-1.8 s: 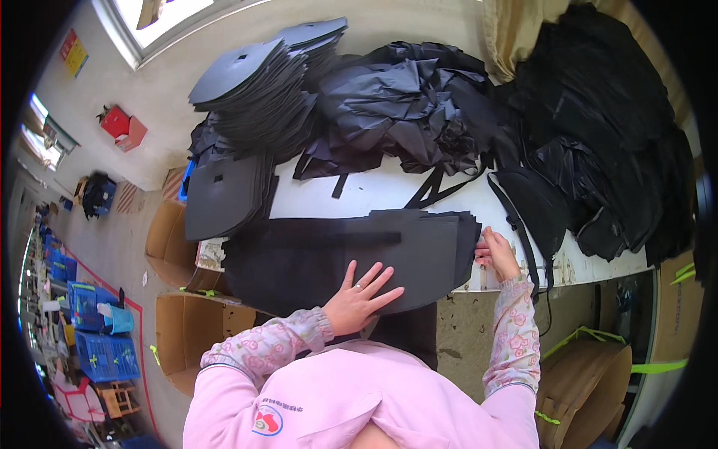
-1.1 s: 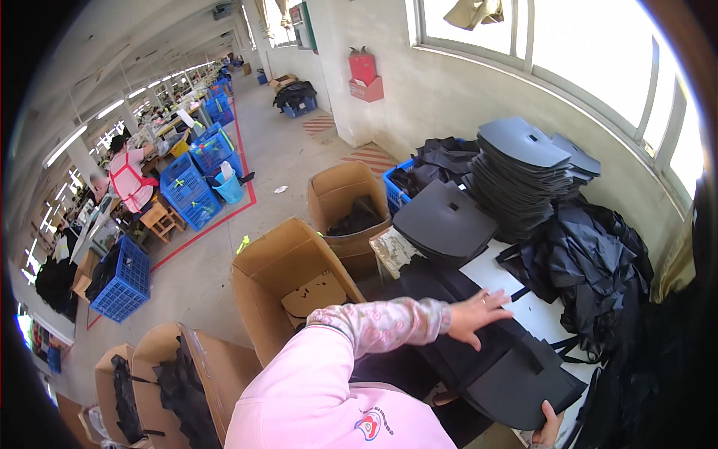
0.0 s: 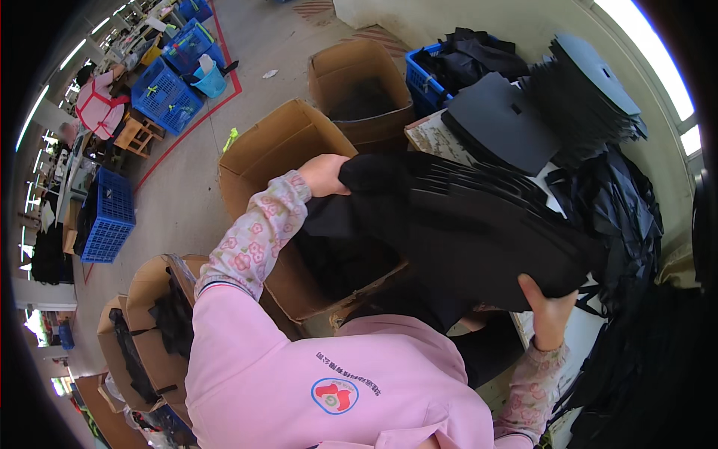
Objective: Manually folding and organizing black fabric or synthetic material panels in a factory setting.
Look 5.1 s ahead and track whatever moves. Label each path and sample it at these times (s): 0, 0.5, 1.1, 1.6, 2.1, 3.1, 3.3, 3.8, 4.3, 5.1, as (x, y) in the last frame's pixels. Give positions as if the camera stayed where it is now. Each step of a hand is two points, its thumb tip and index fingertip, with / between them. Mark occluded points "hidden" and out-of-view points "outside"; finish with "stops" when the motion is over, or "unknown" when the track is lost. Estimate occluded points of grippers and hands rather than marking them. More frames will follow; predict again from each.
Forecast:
stack of black fabric and gray panels: (460, 233) (312, 231) (327, 210) hidden hidden hidden hidden hidden hidden hidden
black fabric piece with strap: hidden hidden hidden hidden (627, 217) (528, 268) (535, 291) (526, 296) (525, 316) (518, 286)
left hand: (347, 195)/(355, 174) (286, 252)/(289, 241) (311, 229)/(307, 221) (411, 247)/(424, 242) (548, 254)/(553, 250) (508, 274)/(516, 263) (538, 286)/(551, 277) (527, 304)/(538, 300) (509, 238)/(515, 232) (512, 206)/(517, 199)
right hand: (523, 280)/(552, 250) (346, 223)/(363, 184) (370, 227)/(371, 213) (588, 246)/(593, 243) (630, 223)/(634, 222) (544, 318)/(547, 315) (536, 367)/(541, 360) (538, 353)/(552, 346) (547, 381)/(551, 373) (515, 327)/(545, 305)

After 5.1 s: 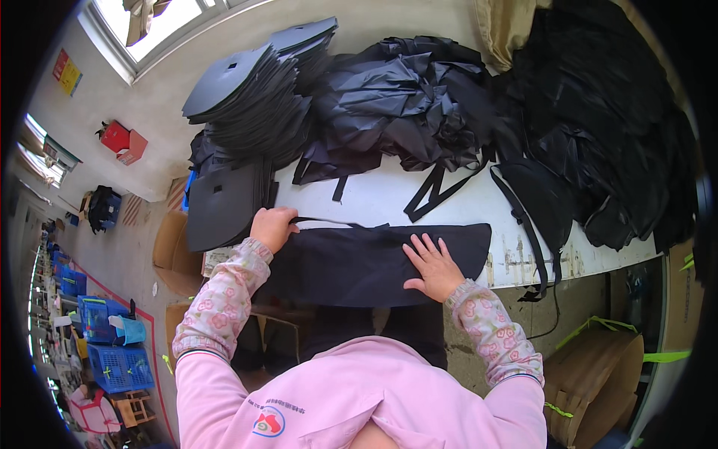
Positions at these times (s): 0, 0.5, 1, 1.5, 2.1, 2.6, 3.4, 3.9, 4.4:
black fabric piece with strap: (365, 265) (360, 266) (356, 272) (352, 274) (343, 269) (354, 273) (375, 276) (361, 263) (340, 296)
gray slotted stiff panel: (221, 207) (221, 207) (221, 207) (221, 207) (216, 208) (322, 216) (344, 259) (367, 255) (418, 261)
left hand: (296, 230)/(293, 222) (255, 222)/(263, 213) (325, 260)/(334, 256) (312, 251)/(319, 248) (241, 239)/(229, 214) (294, 268)/(302, 247) (342, 260)/(336, 241) (323, 227)/(321, 226) (204, 238)/(205, 240)
right hand: (405, 287)/(405, 247) (410, 291)/(414, 252) (329, 232)/(324, 225) (322, 240)/(314, 233) (348, 220)/(346, 222) (351, 211)/(355, 213) (350, 240)/(346, 238) (396, 232)/(389, 207) (438, 239)/(434, 220)

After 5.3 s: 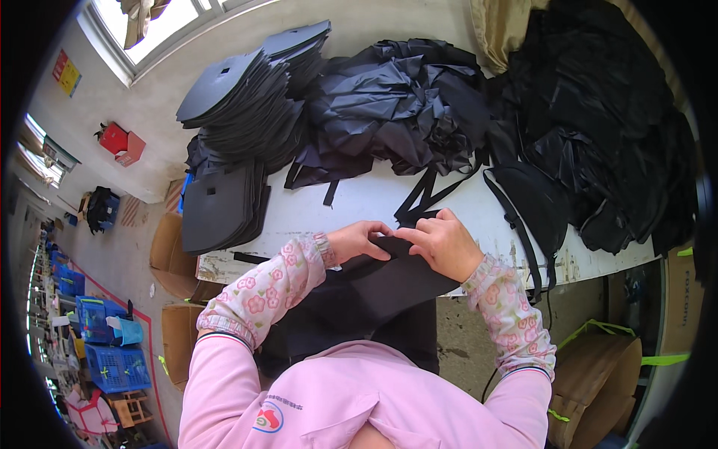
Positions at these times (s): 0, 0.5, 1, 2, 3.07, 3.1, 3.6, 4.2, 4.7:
black fabric piece with strap: (331, 309) (330, 312) (332, 313) (296, 343) (320, 271) (323, 270) (344, 269) (317, 264) (273, 255)
gray slotted stiff panel: (402, 278) (403, 283) (412, 286) (395, 297) (390, 277) (392, 277) (407, 281) (411, 267) (409, 263)
left hand: (387, 259)/(395, 241) (389, 271)/(405, 250) (398, 269)/(409, 233) (371, 311)/(380, 286) (291, 241)/(284, 226) (290, 240)/(283, 226) (290, 241)/(283, 229) (250, 245)/(252, 231) (369, 308)/(379, 274)
right hand: (413, 251)/(400, 235) (417, 248)/(406, 233) (422, 267)/(404, 225) (449, 278)/(450, 254) (435, 247)/(432, 250) (437, 240)/(427, 246) (429, 264)/(428, 245) (401, 290)/(393, 256) (403, 282)/(395, 248)

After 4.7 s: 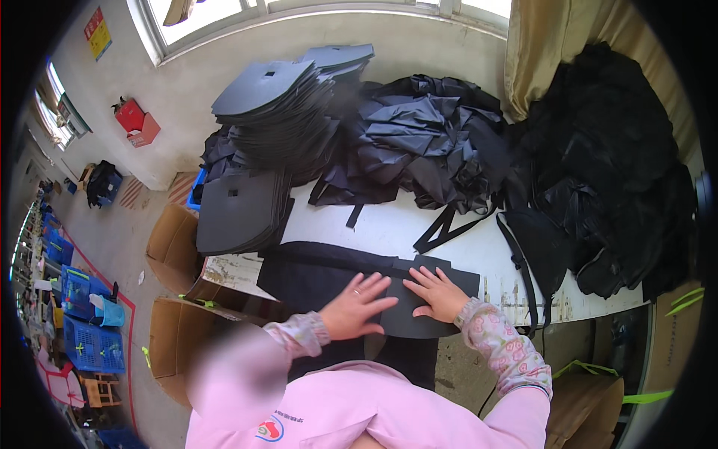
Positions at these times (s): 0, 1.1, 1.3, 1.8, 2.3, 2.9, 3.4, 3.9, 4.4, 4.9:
black fabric piece with strap: hidden (386, 236) (389, 245) (423, 273) (484, 362) (477, 340) (388, 327) (382, 287) (383, 323) (383, 293)
left hand: (380, 331)/(395, 300) (375, 266)/(373, 245) (380, 265)/(376, 243) (382, 284)/(369, 243) (442, 371)/(479, 341) (368, 330)/(390, 308) (272, 302)/(270, 287) (303, 256)/(300, 241) (277, 291)/(270, 278) (305, 256)/(302, 243)
right hand: (414, 310)/(409, 277) (391, 331)/(390, 326) (424, 305)/(414, 309) (456, 330)/(467, 329) (522, 376)/(525, 353) (593, 305)/(595, 293) (488, 330)/(487, 326) (479, 271)/(482, 269) (489, 312)/(487, 309) (427, 307)/(433, 276)

